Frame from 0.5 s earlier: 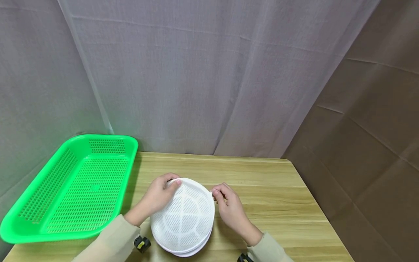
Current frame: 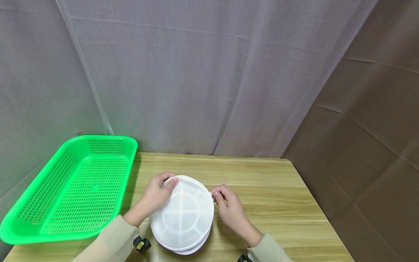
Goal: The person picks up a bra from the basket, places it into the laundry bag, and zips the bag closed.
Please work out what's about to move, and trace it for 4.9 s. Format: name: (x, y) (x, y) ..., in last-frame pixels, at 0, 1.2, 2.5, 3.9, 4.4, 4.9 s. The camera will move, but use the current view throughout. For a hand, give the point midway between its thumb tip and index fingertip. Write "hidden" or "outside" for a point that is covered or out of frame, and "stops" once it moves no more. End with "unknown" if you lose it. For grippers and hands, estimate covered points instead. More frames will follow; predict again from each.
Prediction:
white mesh laundry bag: (182, 215) (185, 202) (179, 213) (176, 211) stops
left hand: (186, 179) (179, 171) (203, 180) (193, 177) (187, 174) (187, 174)
right hand: (219, 193) (219, 189) (211, 191) (209, 196) stops

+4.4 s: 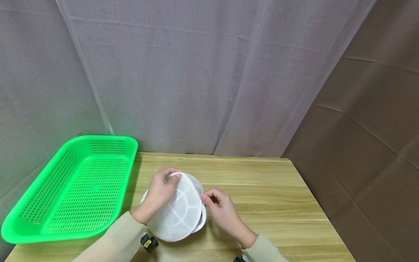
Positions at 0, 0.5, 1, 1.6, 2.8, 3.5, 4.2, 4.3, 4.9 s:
left hand: (187, 173) (187, 174) (201, 184) (199, 190) (190, 178) (195, 181) (203, 189) (202, 190) (194, 183)

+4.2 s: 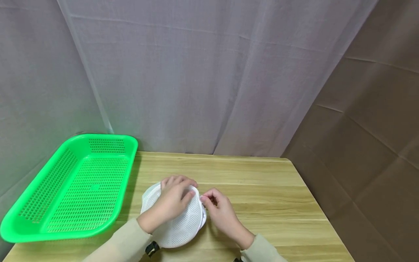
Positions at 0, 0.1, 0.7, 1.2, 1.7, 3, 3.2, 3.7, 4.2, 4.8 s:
left hand: (203, 189) (202, 190) (194, 183) (190, 180) (184, 176) (199, 185) (198, 187) (194, 185) (191, 182) (185, 180)

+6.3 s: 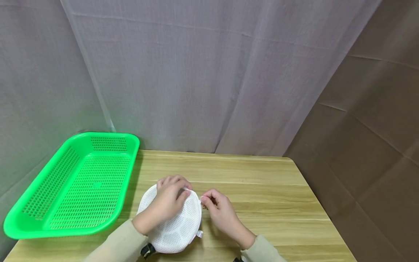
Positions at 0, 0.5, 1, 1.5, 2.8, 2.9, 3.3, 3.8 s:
left hand: (198, 190) (192, 184) (188, 181) (193, 180) (195, 188) stops

